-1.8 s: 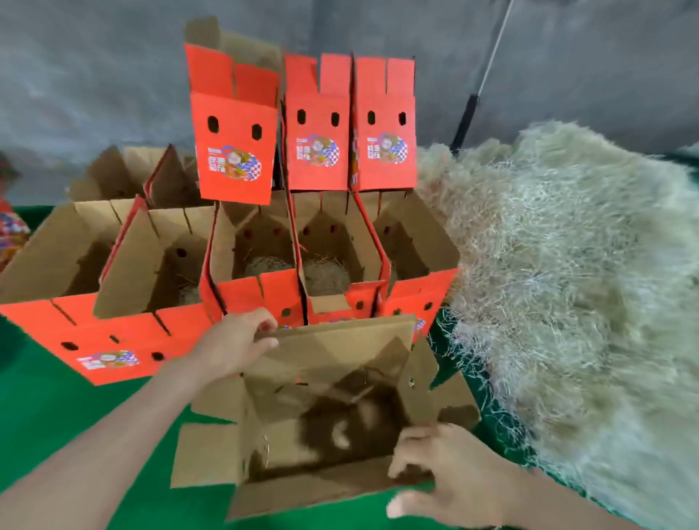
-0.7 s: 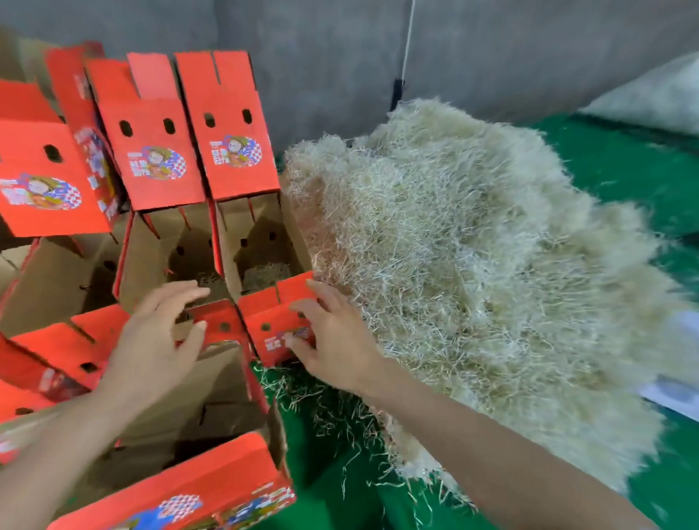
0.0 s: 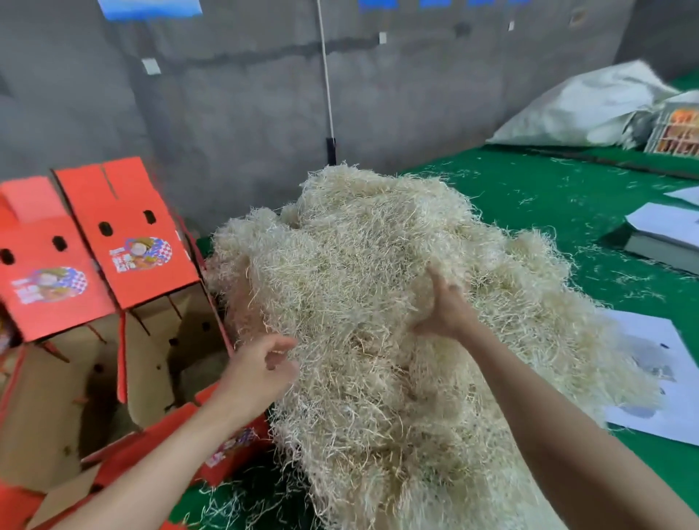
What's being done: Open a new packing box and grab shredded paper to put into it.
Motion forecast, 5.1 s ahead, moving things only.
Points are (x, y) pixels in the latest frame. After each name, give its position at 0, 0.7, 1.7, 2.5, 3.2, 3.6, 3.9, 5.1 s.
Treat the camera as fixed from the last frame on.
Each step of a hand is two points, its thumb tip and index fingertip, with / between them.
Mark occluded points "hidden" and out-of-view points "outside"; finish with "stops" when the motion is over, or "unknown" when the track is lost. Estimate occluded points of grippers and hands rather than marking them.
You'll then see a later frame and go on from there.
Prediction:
bunch of shredded paper: (355, 328) (355, 328) (309, 241) (255, 189) (231, 201) (265, 231) (274, 253) (307, 263)
left hand: (299, 357)/(302, 337) (303, 321)/(299, 303) (287, 207)/(276, 210) (274, 183)/(275, 184) (231, 196)/(232, 190) (198, 197)/(249, 219) (271, 237)/(277, 251) (303, 303)/(296, 306)
right hand: (412, 335)/(419, 273) (387, 341)/(390, 314) (339, 238)/(307, 219) (273, 275)/(300, 208) (306, 272)/(312, 216) (307, 259)/(294, 228) (316, 271)/(307, 196) (346, 238)/(338, 240)

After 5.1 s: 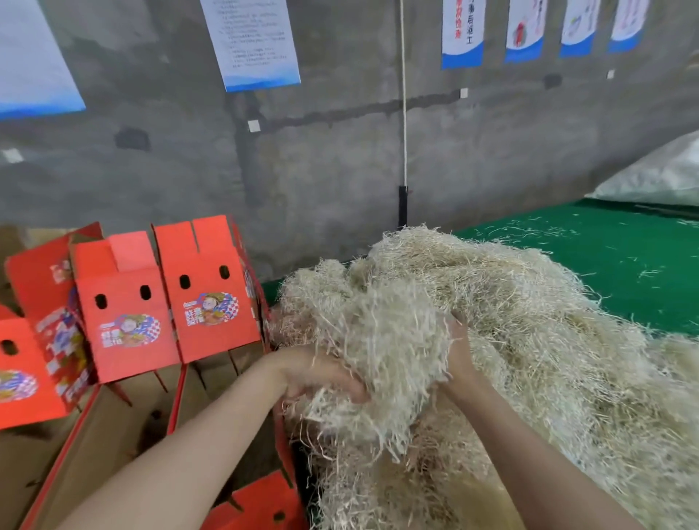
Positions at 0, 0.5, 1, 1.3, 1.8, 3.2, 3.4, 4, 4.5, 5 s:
bunch of shredded paper: (377, 355) (337, 307) (314, 272) (316, 259) (135, 262) outside outside outside outside outside
left hand: (368, 411)/(358, 404) (286, 305)/(295, 264) (281, 294)/(274, 272) (265, 310)/(270, 310) (139, 333)/(155, 338) outside outside outside outside outside
right hand: (425, 326)/(415, 326) (466, 357)/(454, 348) (438, 365)/(448, 313) (344, 316)/(363, 263) (217, 271)/(223, 247) outside outside outside outside outside

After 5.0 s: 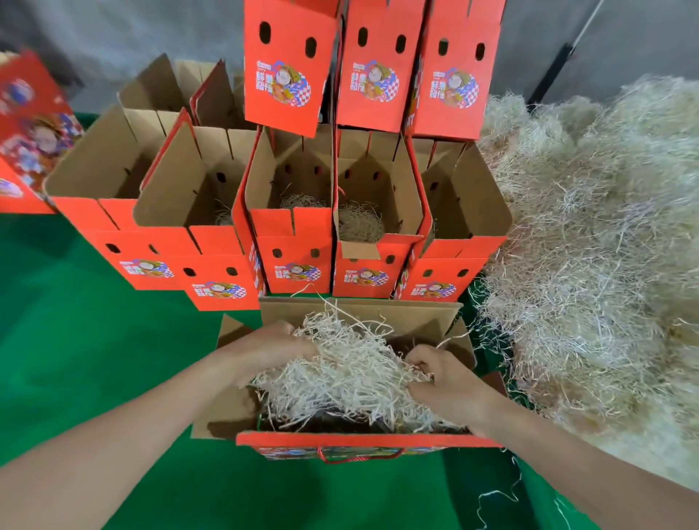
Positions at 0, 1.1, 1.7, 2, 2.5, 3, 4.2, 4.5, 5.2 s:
bunch of shredded paper: (344, 374) (349, 383) (354, 378) (354, 372) (352, 378) (358, 368) (340, 365) (367, 366) (358, 374)
left hand: (319, 351)/(295, 324) (330, 392)/(330, 358) (332, 386)/(341, 338) (311, 357)/(330, 339) (305, 372)/(305, 344) (355, 371)/(335, 353) (325, 367)/(319, 357) (350, 369)/(332, 345) (310, 364)/(303, 333)
right hand: (408, 384)/(395, 360) (354, 387)/(372, 358) (334, 381)/(367, 351) (368, 359)/(396, 330) (388, 361)/(414, 340) (361, 368)/(388, 338) (396, 389)/(378, 366) (401, 372)/(393, 363) (399, 360)/(408, 365)

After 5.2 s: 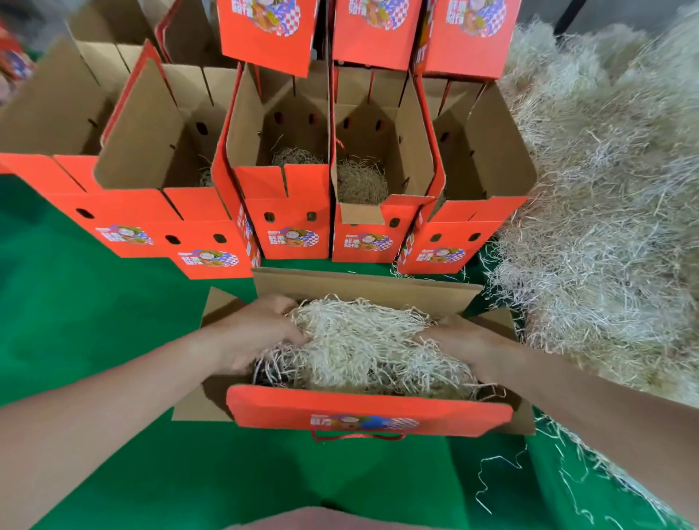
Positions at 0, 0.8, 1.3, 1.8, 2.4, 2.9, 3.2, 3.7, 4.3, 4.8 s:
bunch of shredded paper: (360, 350) (355, 337) (359, 349) (359, 348) (361, 373) (355, 382) (357, 376) (354, 379) (364, 380) (347, 379)
left hand: (308, 341)/(301, 306) (339, 364)/(336, 333) (314, 373)/(308, 337) (330, 382)/(334, 359) (318, 372)/(320, 370) (298, 383)/(299, 381) (346, 385)/(350, 384) (324, 424)/(330, 414) (355, 391)/(367, 379) (337, 411)/(355, 396)
right hand: (405, 335)/(414, 340) (357, 391)/(365, 346) (396, 369)/(406, 341) (392, 352)/(404, 348) (405, 368)/(407, 365) (414, 387)/(389, 384) (418, 414)/(378, 402) (400, 394)/(390, 392) (400, 365)/(389, 362) (399, 405)/(376, 390)

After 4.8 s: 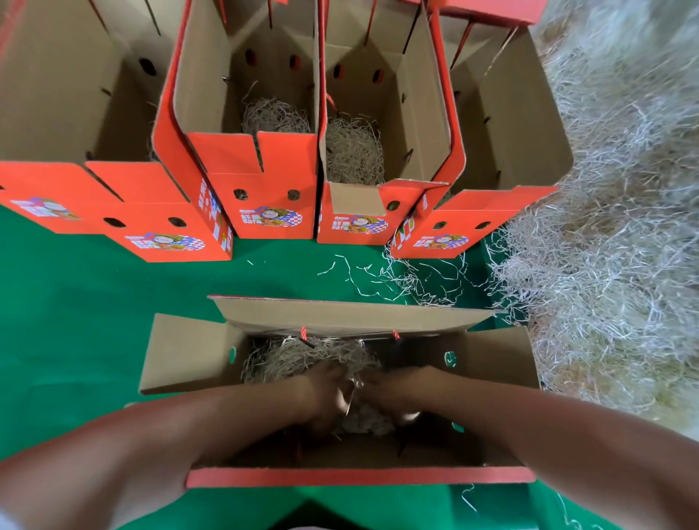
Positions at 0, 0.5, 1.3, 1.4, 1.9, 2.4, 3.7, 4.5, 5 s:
red cardboard fruit box: (352, 396) (352, 396) (352, 396) (352, 396) (352, 396) (352, 396) (352, 396) (352, 396) (356, 413)
bunch of shredded paper: (333, 380) (345, 383) (324, 390) (311, 385) (325, 392) (315, 392) (340, 392) (341, 384) (354, 402)
left hand: (323, 417)/(341, 397) (325, 430)/(333, 414) (273, 364)/(275, 351) (270, 368)/(278, 350) (286, 353)/(286, 345) (249, 392)/(257, 379) (314, 381)/(322, 374) (286, 378)/(285, 381) (303, 371)/(280, 390)
right hand: (390, 411)/(365, 391) (409, 390)/(393, 363) (364, 386)/(341, 385) (355, 396)/(314, 395) (391, 401)/(386, 391) (323, 404)/(299, 389) (381, 362)/(371, 363) (405, 373)/(385, 371) (405, 291)/(409, 289)

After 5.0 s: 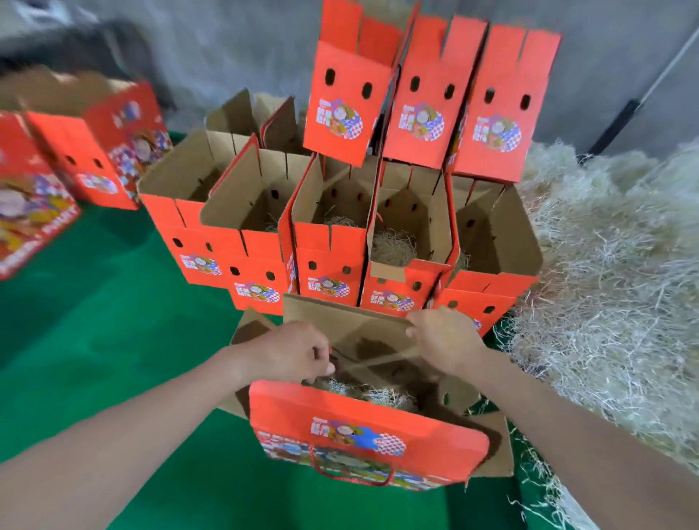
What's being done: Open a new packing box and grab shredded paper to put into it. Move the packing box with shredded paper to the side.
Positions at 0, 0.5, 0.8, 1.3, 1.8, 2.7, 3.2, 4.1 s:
red cardboard fruit box: (366, 399) (312, 372) (309, 372) (176, 279) (89, 29) outside (244, 39) hidden
bunch of shredded paper: (366, 396) (320, 377) (317, 377) (166, 283) (94, 94) outside hidden hidden
left hand: (334, 363)/(317, 373) (268, 335)/(259, 309) (278, 353)/(225, 346) (122, 281)/(57, 195) (77, 51)/outside outside (251, 10)/(260, 25) outside
right hand: (411, 324)/(414, 327) (351, 317)/(349, 310) (379, 326)/(367, 323) (293, 292)/(271, 256) (239, 162)/(220, 94) outside (286, 37)/outside outside

